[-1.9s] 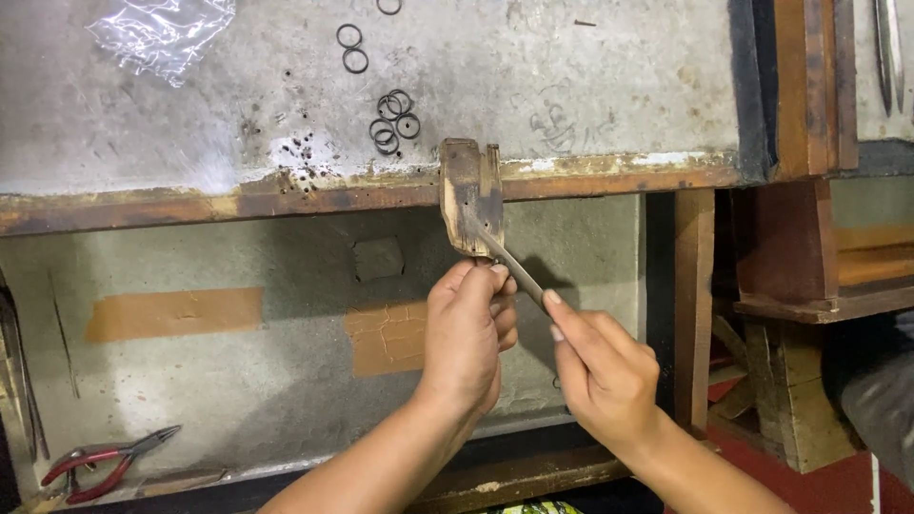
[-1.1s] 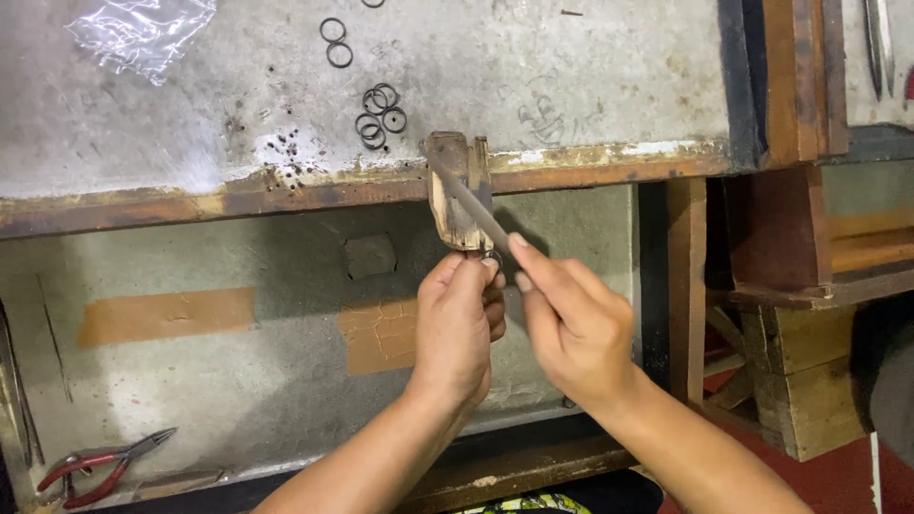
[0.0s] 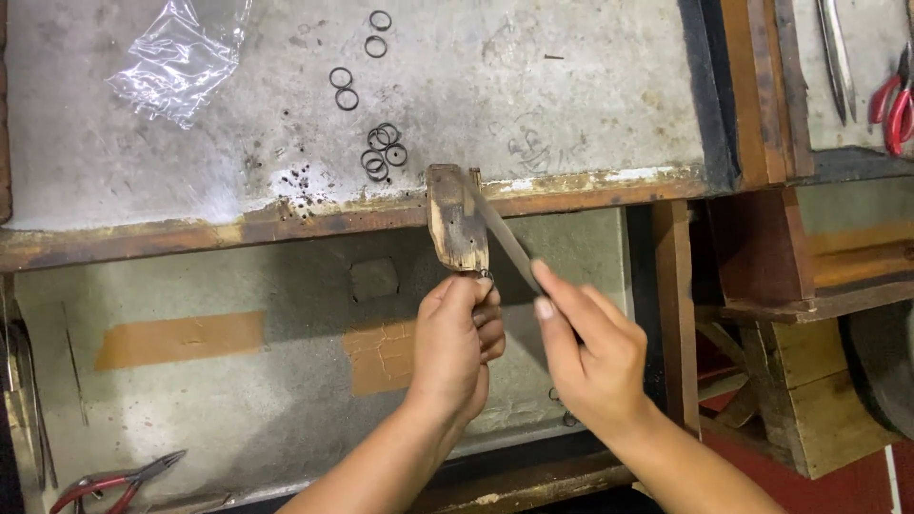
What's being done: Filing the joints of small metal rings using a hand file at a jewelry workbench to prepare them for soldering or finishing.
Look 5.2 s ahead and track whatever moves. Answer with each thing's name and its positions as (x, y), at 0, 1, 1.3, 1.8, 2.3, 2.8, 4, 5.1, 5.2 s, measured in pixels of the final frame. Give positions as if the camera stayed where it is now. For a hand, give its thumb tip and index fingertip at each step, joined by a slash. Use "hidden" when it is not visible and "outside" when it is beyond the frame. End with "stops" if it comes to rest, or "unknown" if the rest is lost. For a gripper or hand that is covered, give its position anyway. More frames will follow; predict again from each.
metal hand file: (511, 247) (496, 258) (475, 238) (527, 300) (510, 294) (507, 293) (518, 309) (521, 298) (516, 300)
right hand: (538, 310)/(539, 271) (505, 309)/(505, 287) (494, 283)/(488, 282) (566, 355)/(557, 319) (558, 339)/(540, 316) (557, 343)/(536, 317) (555, 363)/(546, 329) (550, 358)/(550, 325) (546, 356)/(542, 323)

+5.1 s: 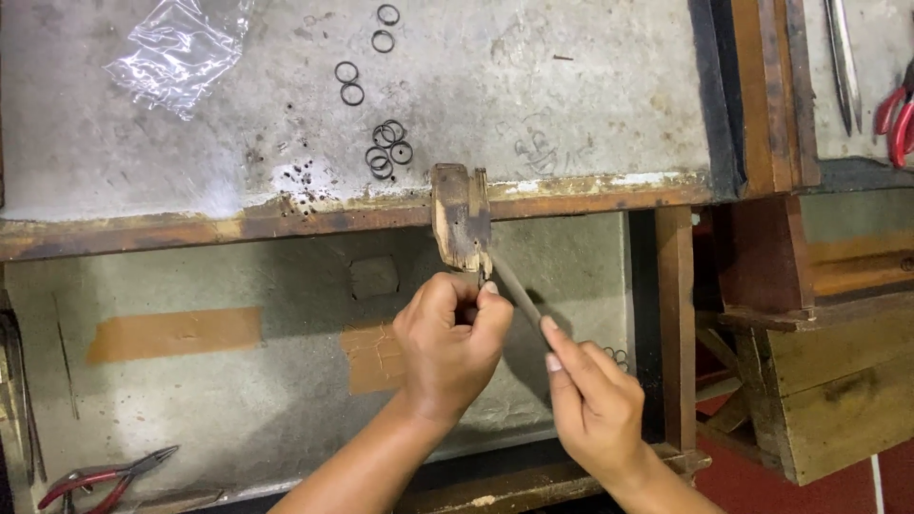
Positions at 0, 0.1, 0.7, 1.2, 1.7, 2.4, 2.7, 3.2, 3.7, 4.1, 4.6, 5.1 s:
left hand: (484, 293)/(474, 312) (482, 294)/(472, 314) (484, 296)/(472, 317) (489, 296)/(481, 291) (494, 295)/(478, 291) (493, 294)/(482, 291) (497, 293)/(468, 278) (487, 293)/(475, 270) (495, 295)/(474, 282) stops
right hand: (550, 361)/(551, 328) (546, 359)/(544, 326) (549, 355)/(543, 324) (547, 350)/(537, 320) (563, 351)/(561, 313) (550, 354)/(544, 323) (554, 354)/(546, 322) (557, 357)/(556, 319) (560, 357)/(551, 330) (559, 362)/(552, 330) (568, 365)/(562, 336) (562, 346)/(553, 319)

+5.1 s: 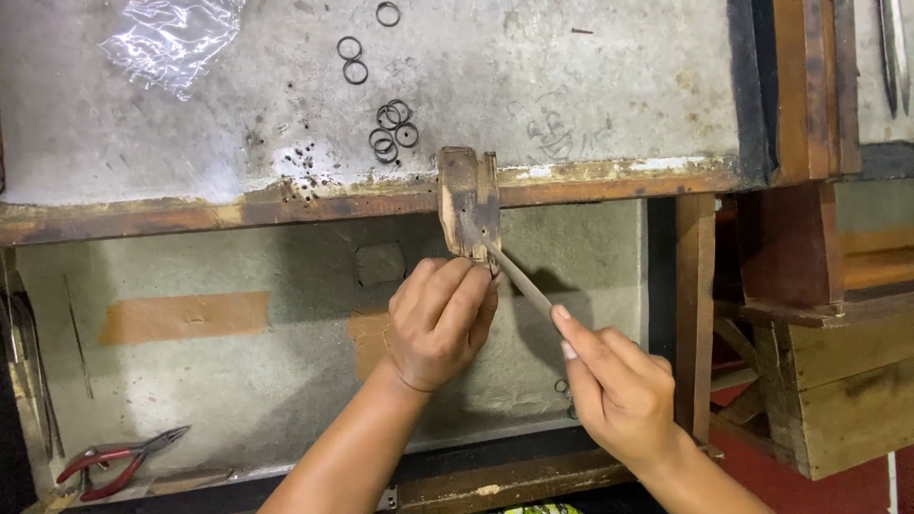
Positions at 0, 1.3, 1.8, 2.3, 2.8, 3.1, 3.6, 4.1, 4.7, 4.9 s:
metal hand file: (524, 283) (487, 242) (478, 234) (473, 226) (494, 225) (549, 292) (514, 270) (497, 254) (494, 240) (518, 276)
right hand: (573, 339)/(564, 312) (546, 297)/(514, 273) (538, 288)/(508, 267) (537, 284)/(507, 261) (547, 286)/(523, 253) (596, 341)/(592, 314) (569, 315)/(555, 294) (554, 301)/(531, 280) (547, 291)/(526, 267) (569, 333)/(554, 307)

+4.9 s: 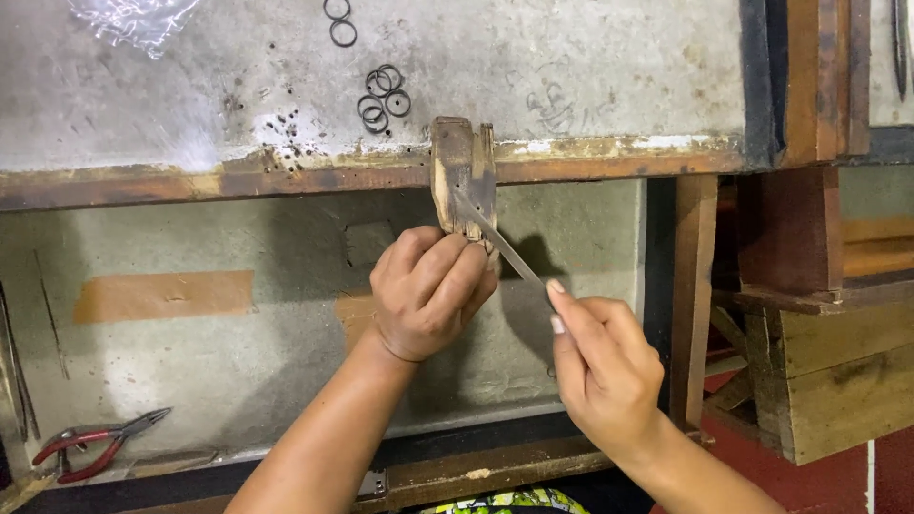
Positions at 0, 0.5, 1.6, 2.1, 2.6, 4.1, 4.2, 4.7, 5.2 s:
metal hand file: (514, 258) (513, 259) (576, 267) (573, 259) (568, 250) (561, 285) (561, 289) (567, 289) (583, 303)
small dark metal ring: (478, 241) (479, 243) (534, 366) (522, 343) (536, 350) (532, 324) (532, 324) (532, 327) (542, 345)
left hand: (484, 259)/(480, 258) (490, 259)/(479, 253) (539, 389)/(536, 367) (527, 364)/(518, 352) (530, 364)/(529, 351) (514, 326)/(526, 325) (513, 328)/(526, 327) (520, 332)/(526, 332) (535, 351)/(535, 356)
right hand: (565, 317)/(550, 291) (562, 313)/(556, 288) (555, 363)/(545, 362) (549, 347)/(540, 356) (552, 343)/(548, 350) (527, 345)/(540, 351) (529, 348)/(539, 345) (531, 345)/(540, 340) (555, 344)/(545, 327)

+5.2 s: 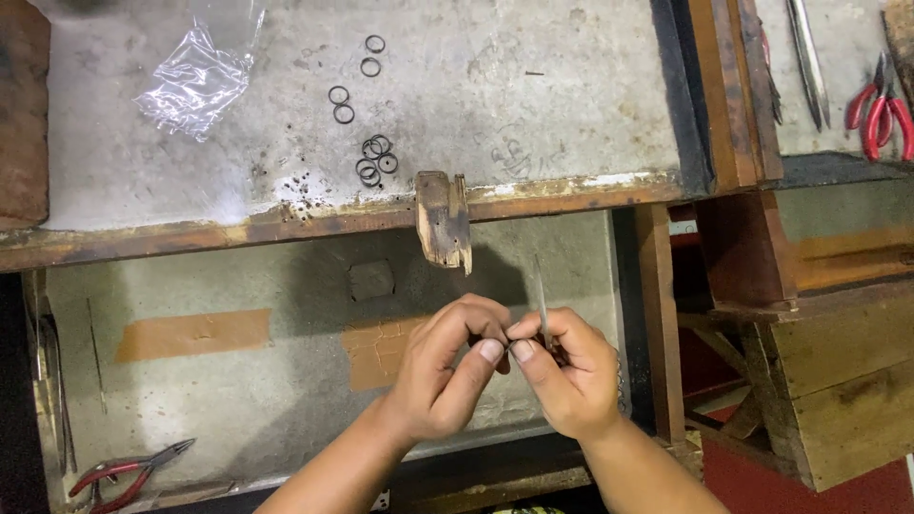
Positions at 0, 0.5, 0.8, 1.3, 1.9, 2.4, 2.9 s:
metal hand file: (543, 311) (569, 315) (571, 312) (574, 300) (545, 282) (576, 277) (688, 218)
small dark metal ring: (507, 346) (521, 356) (522, 350) (525, 360) (510, 339) hidden hidden
left hand: (494, 345)/(498, 352) (516, 375)/(510, 350) (515, 368)/(510, 356) (537, 385)/(509, 370) (502, 353)/(498, 345) (497, 336)/(495, 332) (542, 350)/(540, 335)
right hand: (521, 347)/(514, 335) (532, 354)/(530, 343) (534, 353)/(530, 340) (538, 350)/(528, 342) (522, 336)/(509, 335) (547, 329)/(531, 314) (623, 270)/(614, 266)

